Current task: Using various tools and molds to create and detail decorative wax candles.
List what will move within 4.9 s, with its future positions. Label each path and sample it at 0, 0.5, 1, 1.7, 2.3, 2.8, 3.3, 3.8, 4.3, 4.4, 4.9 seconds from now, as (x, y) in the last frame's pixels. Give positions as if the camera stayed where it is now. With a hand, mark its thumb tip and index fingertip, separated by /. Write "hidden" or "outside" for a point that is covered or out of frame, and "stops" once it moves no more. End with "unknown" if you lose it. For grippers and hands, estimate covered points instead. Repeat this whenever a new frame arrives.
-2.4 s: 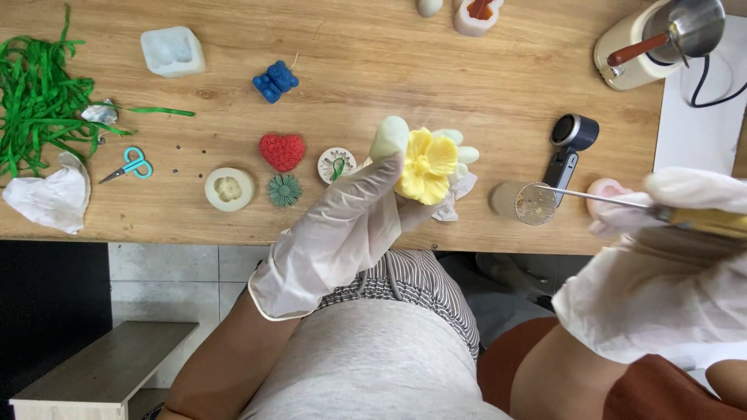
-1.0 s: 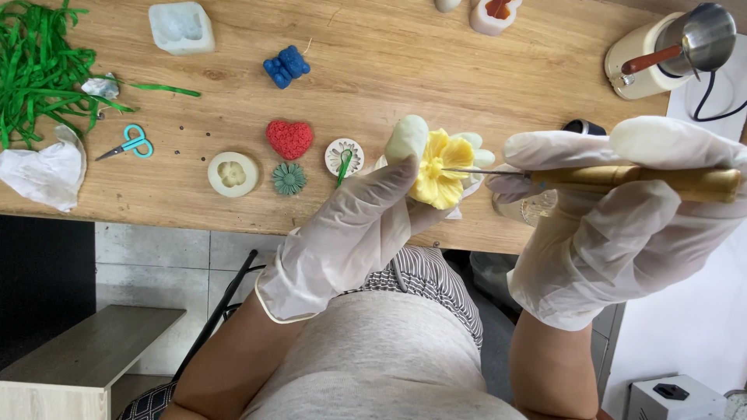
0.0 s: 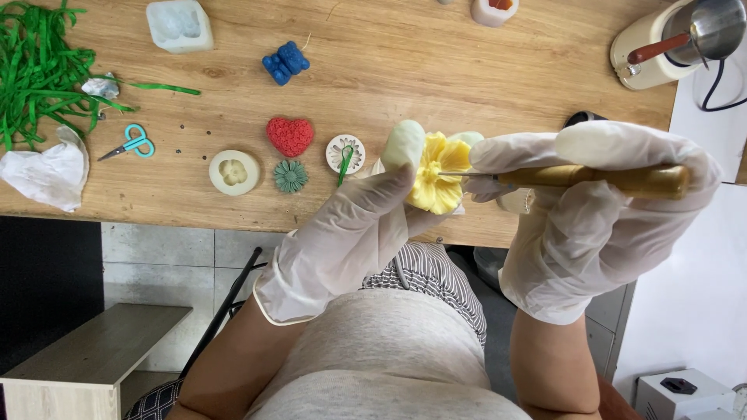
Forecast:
yellow flower candle: (439, 173) (437, 174) (435, 172) (426, 161) (332, 150) (267, 165) (217, 163) (273, 161) (327, 191) (342, 188) (393, 177)
wooden-handled awl: hidden (543, 179) (530, 170) hidden (461, 104) (408, 94) (408, 94) (408, 94) (455, 126) (458, 109) (548, 271)
left hand: (402, 168)/(442, 144) (399, 175)/(446, 144) (397, 176)/(448, 146) (400, 164)/(431, 127) (370, 170)/(321, 102) (307, 177)/(246, 119) (264, 180)/(176, 122) (302, 181)/(261, 111) (356, 208)/(326, 151) (379, 194)/(333, 121) (410, 182)/(381, 123)
right hand: (594, 190)/(597, 143) (566, 198)/(604, 149) (535, 192)/(550, 161) (530, 177)/(542, 139) (459, 113)/(459, 103) (404, 88)/(396, 77) (342, 33)/(343, 15) (397, 139)/(401, 138) (450, 118)/(455, 119) (482, 101)/(480, 100) (604, 253)/(591, 245)

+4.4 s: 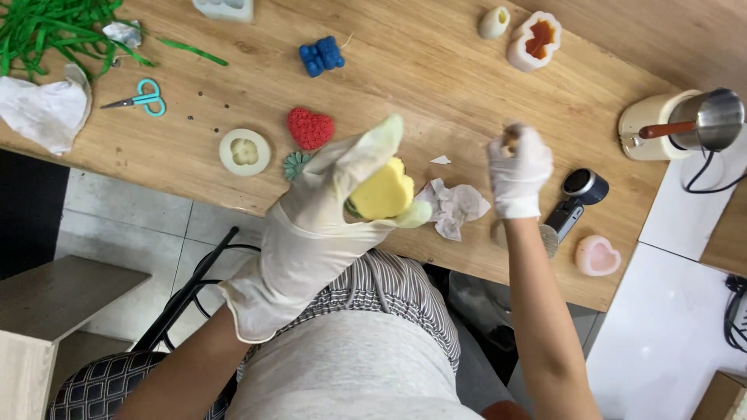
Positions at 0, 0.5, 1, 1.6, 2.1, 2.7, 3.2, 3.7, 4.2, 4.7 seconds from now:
yellow flower candle: (383, 190) (445, 192) (444, 195) (445, 195) (445, 191) (429, 148) (455, 153) (462, 151) (466, 152) (475, 166)
wooden-handled awl: (511, 139) (586, 318) (551, 316) (542, 300) (527, 287) (594, 315) (565, 295) (568, 295) (558, 279) (545, 265)
left hand: (416, 203)/(392, 123) (454, 199)/(455, 138) (454, 212)/(453, 151) (450, 207)/(461, 146) (457, 204)/(457, 134) (379, 105)/(454, 111) (412, 147)/(452, 125) (418, 148)/(462, 120) (422, 150)/(460, 123) (437, 158)/(475, 145)
right hand: (511, 134)/(511, 132) (607, 306)/(596, 295) (545, 282)/(540, 267) (516, 245)/(511, 241) (496, 256)/(502, 240) (591, 321)/(583, 292) (553, 263)/(551, 245) (597, 272)/(579, 247) (569, 255)/(549, 238) (532, 234)/(534, 226)

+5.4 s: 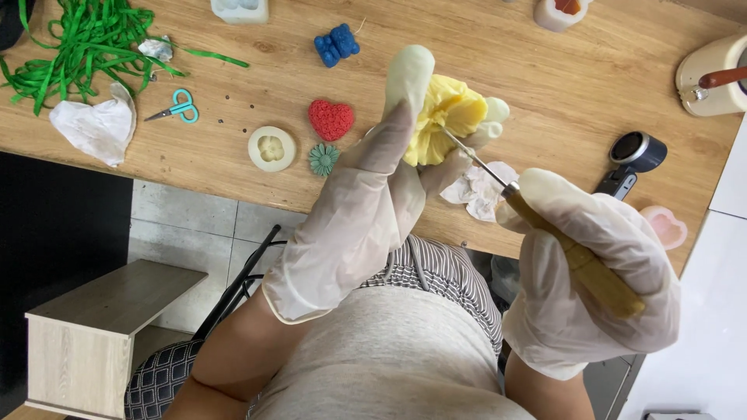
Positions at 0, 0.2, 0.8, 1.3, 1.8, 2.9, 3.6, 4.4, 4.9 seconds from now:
yellow flower candle: (444, 119) (447, 120) (440, 123) (388, 135) (358, 157) (435, 140) (433, 141) (434, 146) (443, 152)
wooden-handled awl: (537, 219) (540, 220) (597, 238) (520, 123) (505, 136) stops
left hand: (398, 109)/(443, 97) (402, 110)/(448, 99) (394, 110)/(451, 130) (349, 104)/(399, 102) (317, 139)/(369, 127) (409, 180)/(429, 104) (441, 184)/(434, 110) (446, 169)/(452, 104) (448, 211)/(440, 133)
right hand: (545, 214)/(553, 201) (540, 208)/(546, 196) (602, 225)/(611, 215) (503, 129)/(508, 121) (422, 151)/(437, 140) (464, 170)/(517, 154) (448, 159)/(487, 143) (460, 186)/(521, 162) (456, 181)/(499, 164)

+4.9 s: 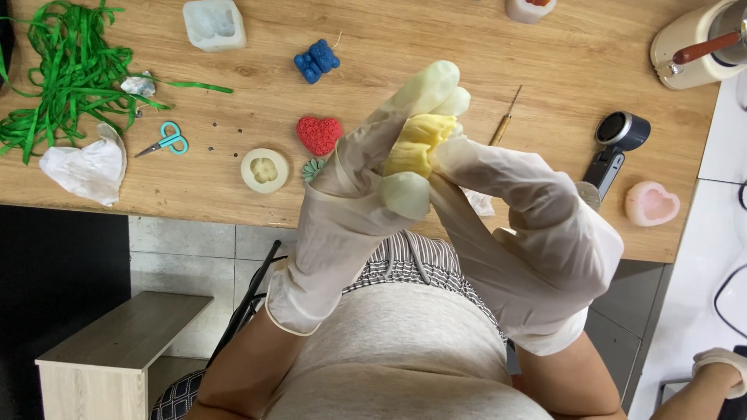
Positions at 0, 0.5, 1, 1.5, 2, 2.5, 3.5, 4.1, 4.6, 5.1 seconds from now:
yellow flower candle: (420, 144) (426, 160) (414, 151) (382, 104) (395, 110) (392, 90) (382, 48) (418, 67) (429, 86) (448, 84)
short candle wick: hidden hidden hidden hidden hidden hidden hidden hidden (432, 112) (455, 117)
left hand: (432, 202)/(415, 125) (444, 218)/(409, 116) (450, 205)/(386, 126) (315, 117)/(369, 75) (345, 121)/(379, 112) (338, 106)/(383, 94) (309, 91)/(386, 56) (363, 114)/(404, 94) (396, 146)/(404, 97) (424, 162)/(428, 116)
right hand: (436, 172)/(475, 151) (438, 152)/(478, 140) (445, 150)/(486, 140) (409, 163)/(500, 77) (361, 160)/(449, 65) (372, 163)/(476, 56) (387, 157)/(402, 135) (387, 149)/(406, 147) (445, 123)/(464, 138) (441, 121)/(469, 116)

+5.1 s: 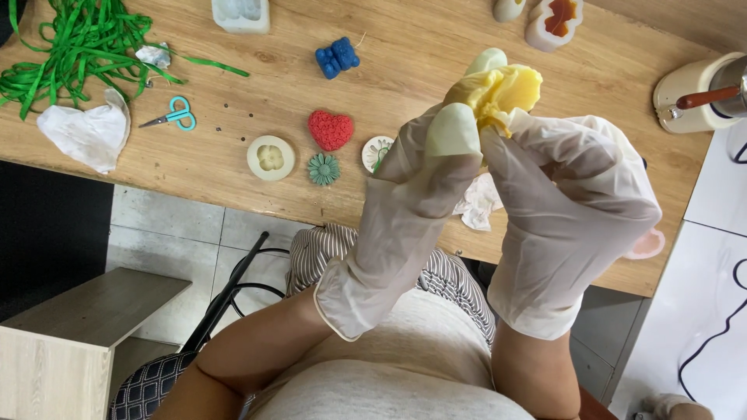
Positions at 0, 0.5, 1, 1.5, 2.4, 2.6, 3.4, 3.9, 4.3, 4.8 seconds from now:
yellow flower candle: (495, 99) (499, 114) (498, 122) (496, 114) (486, 109) (483, 103) (471, 93) (492, 110) (509, 121) (517, 144)
short candle wick: (504, 129) (513, 150) (512, 163) (503, 141) (480, 118) (488, 119) (462, 94) (493, 118) (515, 148) (525, 185)
left hand: (464, 168)/(466, 128) (486, 181)/(472, 126) (465, 197)/(468, 121) (470, 180)/(466, 119) (455, 159)/(459, 125) (450, 151)/(455, 124) (422, 130)/(456, 108) (462, 156)/(465, 113) (483, 182)/(483, 129) (492, 213)/(489, 157)
right hand: (490, 131)/(518, 130) (484, 137)/(546, 143) (489, 142)/(556, 143) (487, 149)/(514, 137) (499, 153)/(527, 132) (507, 178)/(509, 115) (444, 187)/(475, 166) (528, 162)/(556, 150) (490, 141)/(528, 131) (484, 166)/(541, 148)

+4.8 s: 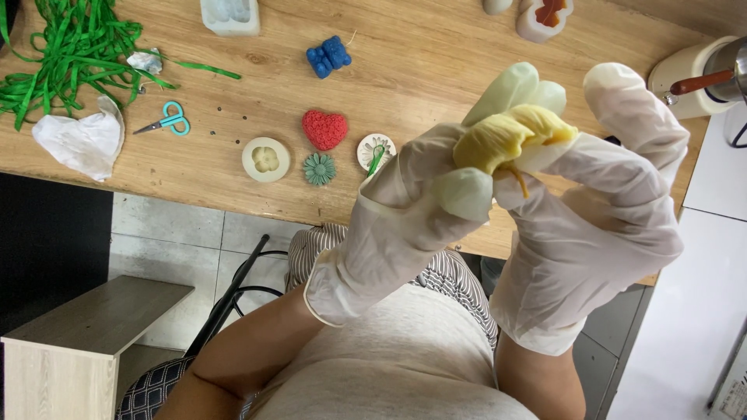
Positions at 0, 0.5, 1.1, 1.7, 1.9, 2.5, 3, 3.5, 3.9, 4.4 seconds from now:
yellow flower candle: (511, 139) (524, 162) (515, 131) (509, 125) (511, 117) (497, 107) (486, 103) (503, 118) (503, 122) (493, 125)
short candle wick: (521, 182) (538, 209) (531, 171) (506, 126) (511, 126) (503, 121) (487, 116) (487, 119) stops
left hand: (488, 211)/(483, 152) (498, 238)/(484, 172) (490, 223)/(475, 148) (459, 178)/(468, 141) (462, 178)/(469, 145) (459, 170)/(460, 129) (447, 174)/(444, 119) (467, 174)/(468, 134) (470, 178)/(466, 130) (462, 168)/(466, 122)
right hand: (477, 163)/(536, 142) (502, 186)/(560, 169) (495, 182)/(530, 164) (567, 219)/(542, 141) (544, 223)/(517, 129) (522, 209)/(508, 127) (524, 208)/(493, 142) (555, 231)/(490, 144) (544, 227)/(504, 133) (585, 237)/(528, 144)

